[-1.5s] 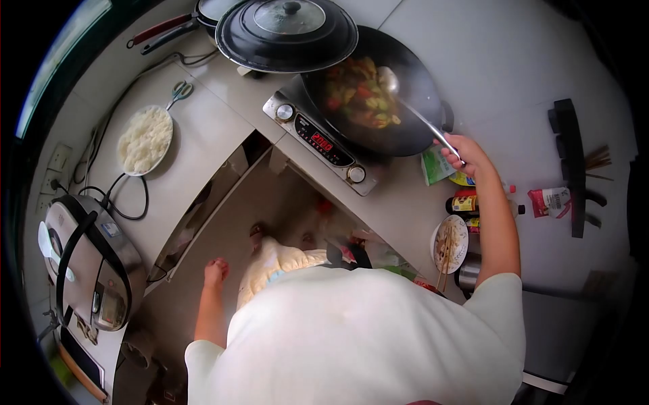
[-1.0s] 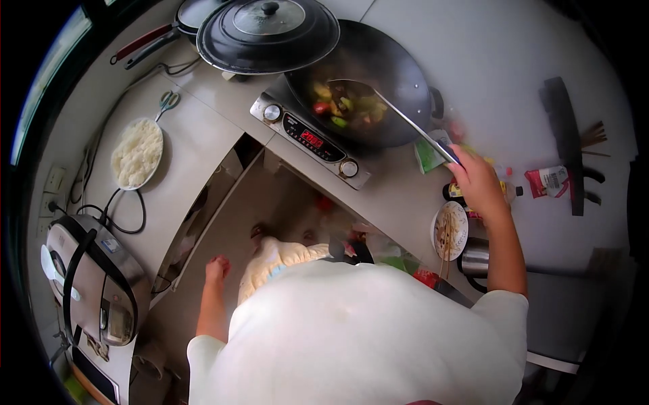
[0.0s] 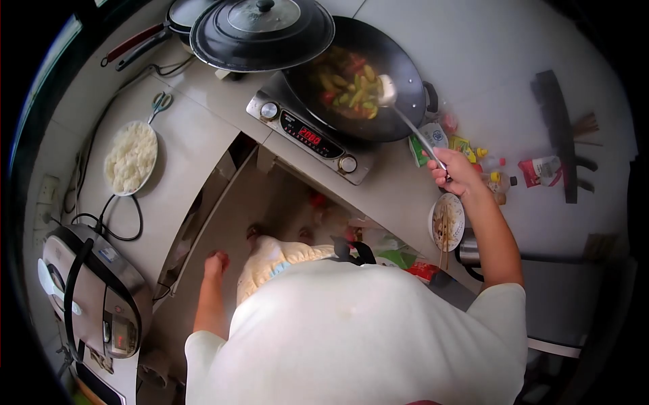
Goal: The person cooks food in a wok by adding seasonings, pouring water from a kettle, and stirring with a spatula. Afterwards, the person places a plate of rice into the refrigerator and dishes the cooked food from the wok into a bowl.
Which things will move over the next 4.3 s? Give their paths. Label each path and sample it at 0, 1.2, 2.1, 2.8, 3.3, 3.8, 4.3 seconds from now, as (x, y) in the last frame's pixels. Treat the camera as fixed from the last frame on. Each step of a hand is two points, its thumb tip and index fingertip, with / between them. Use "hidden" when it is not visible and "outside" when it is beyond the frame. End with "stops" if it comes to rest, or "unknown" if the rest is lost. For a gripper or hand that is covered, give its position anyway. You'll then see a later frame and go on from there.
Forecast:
metal spatula with blue handle: (408, 123) (394, 66) (412, 119) (383, 122) (412, 106) (408, 116) (408, 116)
left hand: (220, 254)/(223, 250) (217, 259)/(219, 256) (227, 247)/(228, 243) (219, 253)/(221, 248) (217, 253)/(220, 251) (219, 245)/(221, 248) (275, 218)/(276, 219)
right hand: (435, 148)/(428, 152) (426, 111)/(428, 95) (466, 170)/(464, 149) (440, 172)/(433, 159) (446, 156)/(448, 140) (481, 234)/(483, 228) (437, 258)/(454, 246)

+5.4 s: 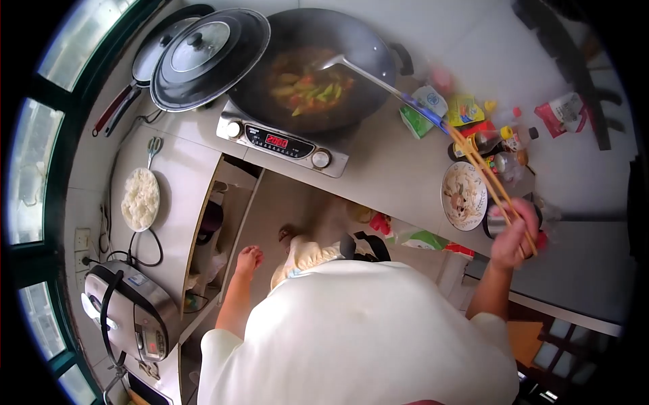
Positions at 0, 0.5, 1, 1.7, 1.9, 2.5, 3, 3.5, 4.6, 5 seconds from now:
pair of wooden chopsticks: (491, 184) (309, 84) (369, 123) (367, 376) (415, 247) (311, 266) (272, 294) (234, 240) (199, 230) (198, 228)
green and white salt bag: (423, 110) (423, 110) (423, 110) (423, 110) (423, 110) (423, 110) (427, 104) (434, 71) (342, 26) (353, 41)
left hand: (256, 248)/(258, 247) (238, 273)/(241, 270) (231, 256)/(234, 253) (236, 262)/(241, 261) (246, 249)/(250, 247) (305, 249)/(333, 238) (260, 279)/(281, 266) (239, 223)/(260, 223) (201, 213)/(214, 214) (200, 212)/(213, 214)
right hand: (520, 217)/(513, 202) (298, 89)/(294, 87) (381, 118)/(376, 114) (481, 245)/(445, 292) (482, 211)/(471, 220) (436, 134)/(433, 130) (433, 111)/(432, 111) (470, 59)/(473, 65) (354, 6)/(365, 15) (368, 23)/(378, 32)

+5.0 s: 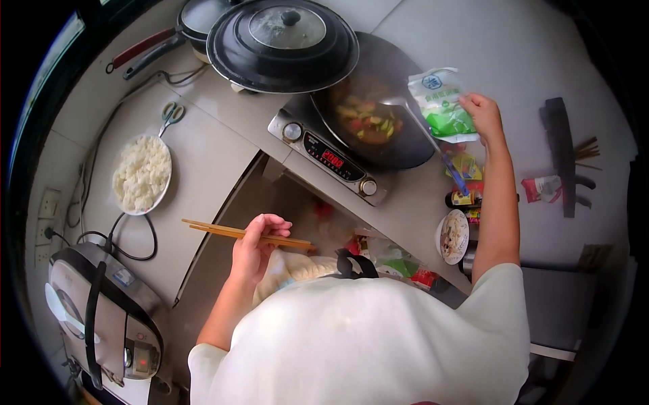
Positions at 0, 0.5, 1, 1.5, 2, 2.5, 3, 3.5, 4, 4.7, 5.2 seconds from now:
metal spatula with blue handle: (429, 137) (429, 137) (429, 137) (429, 137) (429, 137) (429, 137) (429, 137) (429, 137) (429, 137) (442, 127) (423, 145)
pair of wooden chopsticks: (248, 235) (249, 237) (245, 237) (242, 236) (242, 237) (252, 248) (292, 242) (344, 256) (348, 260) (285, 262) (279, 262)
green and white salt bag: (442, 105) (447, 111) (438, 104) (434, 101) (432, 111) (452, 112) (522, 199) (436, 176) (445, 186) stops
right hand: (461, 98)/(463, 108) (467, 104)/(467, 115) (456, 98)/(458, 105) (452, 95)/(456, 103) (448, 104)/(451, 111) (480, 116)/(474, 115) (539, 222)/(536, 216) (457, 188)/(454, 187) (449, 203)/(458, 196) (462, 163)/(462, 163) (449, 183)/(447, 187)

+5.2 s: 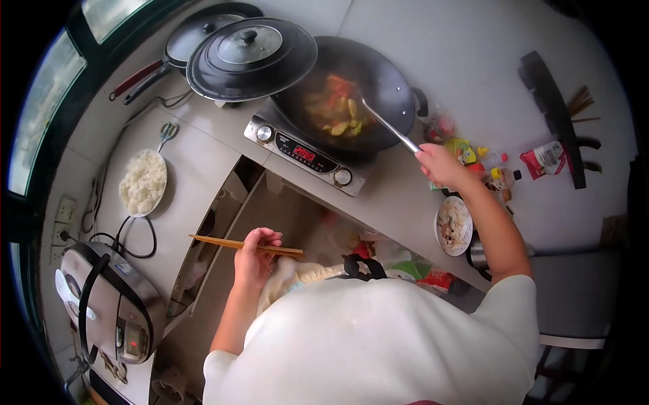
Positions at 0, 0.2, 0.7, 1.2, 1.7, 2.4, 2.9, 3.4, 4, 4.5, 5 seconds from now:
metal spatula with blue handle: (387, 126) (381, 125) (392, 124) (383, 112) (383, 127) (378, 140) stops
pair of wooden chopsticks: (247, 246) (254, 241) (249, 249) (232, 259) (234, 241) (257, 242) (332, 262) (337, 287) (389, 220) (361, 210) (273, 203)
yellow seasoning pouch: (460, 151) (460, 151) (460, 151) (460, 151) (460, 151) (460, 151) (460, 151) (466, 147) (517, 163) (454, 192) (419, 77)
left hand: (258, 231)/(269, 233) (266, 227)/(277, 229) (260, 235)/(271, 237) (240, 245)/(252, 247) (244, 227)/(256, 231) (263, 227)/(274, 231) (341, 250)/(342, 242) (348, 269)/(352, 262) (414, 212)/(411, 195) (408, 232)/(410, 231) (305, 215)/(309, 204)
right hand: (417, 156)/(418, 162) (427, 172)/(432, 163) (417, 157)/(423, 149) (406, 122)/(401, 131) (438, 174)/(439, 159) (459, 189)/(457, 186) (492, 150)/(488, 147) (480, 142)/(477, 145) (563, 148)/(558, 148) (521, 243)/(490, 154) (445, 96)/(442, 91)

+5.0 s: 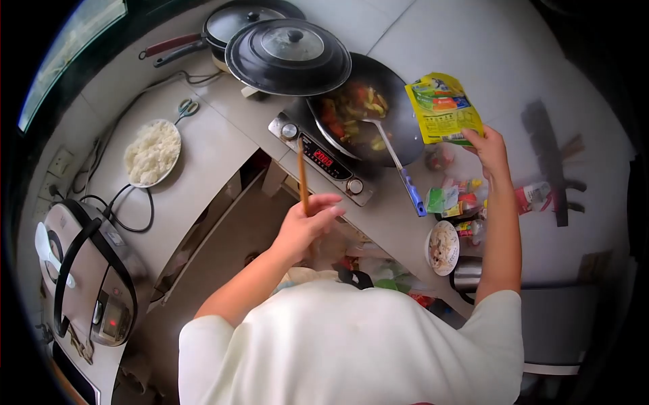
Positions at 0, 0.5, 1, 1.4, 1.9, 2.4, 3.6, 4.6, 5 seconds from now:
metal spatula with blue handle: (393, 156) (393, 156) (393, 156) (393, 156) (393, 156) (393, 156) (421, 135) (411, 130) (404, 90)
pair of wooden chopsticks: (304, 194) (246, 216) (249, 218) (246, 222) (248, 229) (288, 229) (244, 256) (240, 238) (239, 267)
yellow seasoning pouch: (444, 109) (414, 97) (413, 94) (416, 101) (477, 131) (435, 190) (433, 195) stops
left hand: (335, 210)/(338, 201) (272, 214)/(272, 208) (272, 213)/(272, 207) (270, 219)/(270, 214) (270, 222)/(268, 216) (308, 226)/(308, 222) (261, 249)/(263, 246) (259, 232)/(262, 230) (253, 255)/(255, 252)
right hand: (465, 130)/(462, 125) (433, 107)/(433, 106) (432, 106)/(432, 106) (435, 114)/(437, 113) (473, 145)/(472, 140) (431, 200)/(429, 200) (442, 151)/(437, 155) (439, 159)/(441, 151) (435, 103)/(440, 111)

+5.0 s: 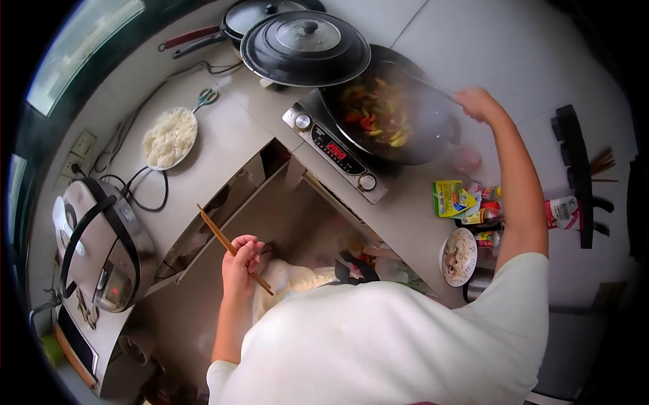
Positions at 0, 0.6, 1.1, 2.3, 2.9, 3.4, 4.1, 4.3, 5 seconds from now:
metal spatula with blue handle: (424, 84) (450, 149) (445, 118) (453, 138) (402, 143) (457, 125) (431, 144) (434, 161) (419, 137)
pair of wooden chopsticks: (235, 252) (236, 219) (231, 232) (238, 223) (233, 220) (240, 232) (241, 235) (222, 235) (219, 380)
left hand: (250, 242)/(252, 239) (254, 210)/(257, 207) (248, 224)/(251, 221) (256, 217)/(259, 215) (251, 215)/(255, 213) (257, 225)/(260, 223) (259, 226)/(262, 224) (241, 226)/(248, 221) outside
right hand: (455, 98)/(461, 107) (505, 193)/(501, 173) (476, 153)/(472, 147) (471, 170)/(467, 170) (447, 194)/(440, 186) (479, 156)/(473, 155) (481, 187)/(479, 168) (485, 206)/(483, 186) (443, 159)/(435, 164)

